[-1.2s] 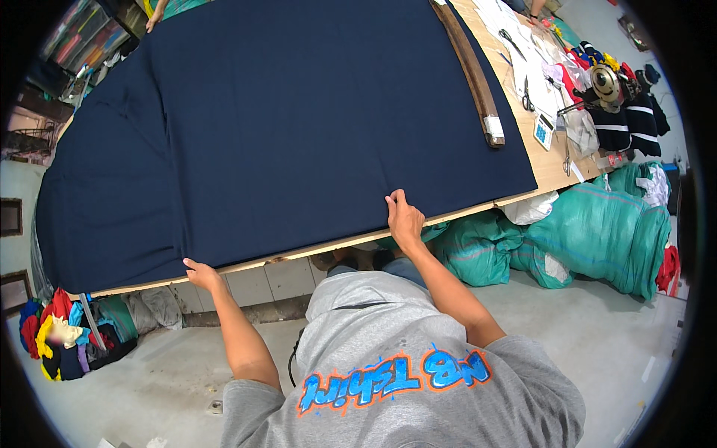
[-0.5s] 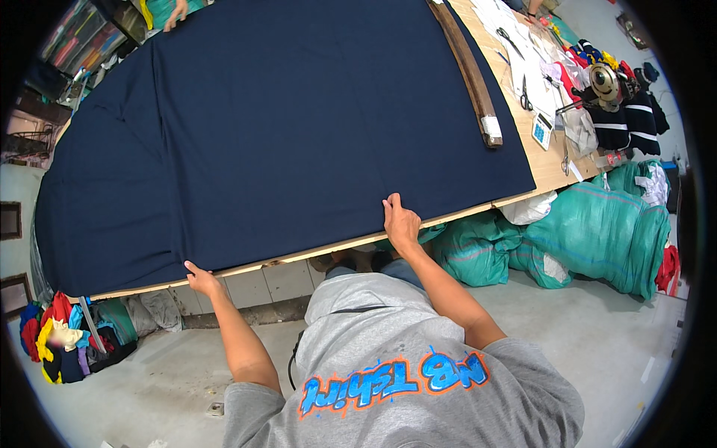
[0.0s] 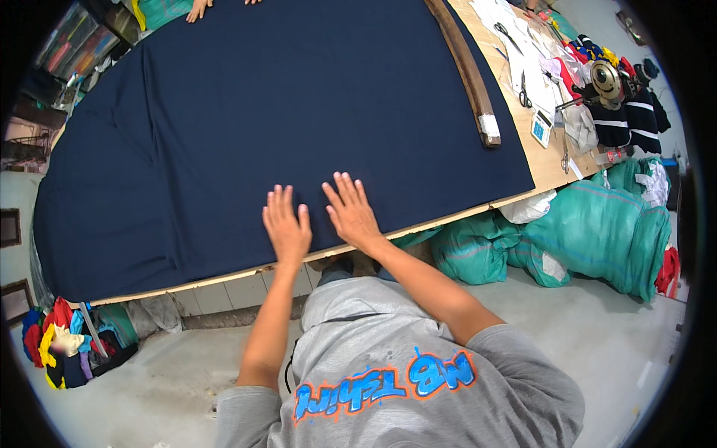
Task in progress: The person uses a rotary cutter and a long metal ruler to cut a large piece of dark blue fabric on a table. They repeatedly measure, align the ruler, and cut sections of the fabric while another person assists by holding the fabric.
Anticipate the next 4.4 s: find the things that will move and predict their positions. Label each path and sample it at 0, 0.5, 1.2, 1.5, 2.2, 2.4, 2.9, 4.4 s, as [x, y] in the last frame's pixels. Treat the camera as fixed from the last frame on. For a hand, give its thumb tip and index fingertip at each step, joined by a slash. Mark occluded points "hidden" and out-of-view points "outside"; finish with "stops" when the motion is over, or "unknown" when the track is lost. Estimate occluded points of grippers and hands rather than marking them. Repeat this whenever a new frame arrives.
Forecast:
large dark blue fabric: [286, 146] [286, 146] [286, 146] [286, 146] [286, 146] [286, 146] [286, 146] [140, 174]
long wooden bar with white ends: [468, 67] [468, 67] [463, 56] [445, 46] [302, 60] [290, 68] stops
left hand: [302, 207]/[287, 188] [308, 210]/[294, 191] [309, 207]/[293, 190] [322, 206]/[303, 188] [188, 257]/[193, 250] [162, 272]/[159, 264] [134, 281]/[138, 289] [64, 290]/[76, 290]
right hand: [330, 208]/[327, 183] [420, 158]/[430, 138] [471, 131]/[485, 109] [456, 112]/[470, 92] [336, 141]/[348, 115] [325, 160]/[329, 134] [204, 278]/[202, 275] [173, 269]/[194, 273]

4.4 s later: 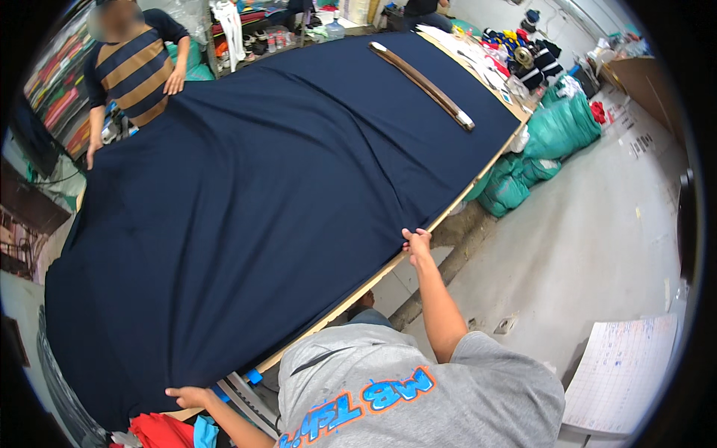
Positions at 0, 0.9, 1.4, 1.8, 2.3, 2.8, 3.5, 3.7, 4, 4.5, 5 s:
large dark blue fabric: [274, 190] [256, 226] [253, 227] [256, 228] [266, 207] stops
electric rotary cutter with blue handle: hidden hidden hidden hidden hidden hidden hidden hidden hidden [117, 233] [199, 379]
left hand: [164, 390]/[183, 387] [189, 393]/[199, 392] [194, 396]/[206, 398] [198, 399]/[204, 405] [209, 342]/[189, 343] [215, 358]/[195, 361] [275, 305]/[254, 297] [278, 302]/[257, 293] [285, 301]/[266, 289] [211, 320]/[195, 315] [233, 408]/[238, 400]
right hand: [401, 229]/[415, 228] [392, 243]/[397, 250] [400, 242]/[404, 244] [403, 250]/[407, 252] [300, 273]/[294, 252] [404, 232]/[416, 220] [406, 200]/[415, 188] [428, 211]/[439, 206] [405, 216]/[413, 204] [293, 285]/[286, 265] [298, 284]/[289, 265]

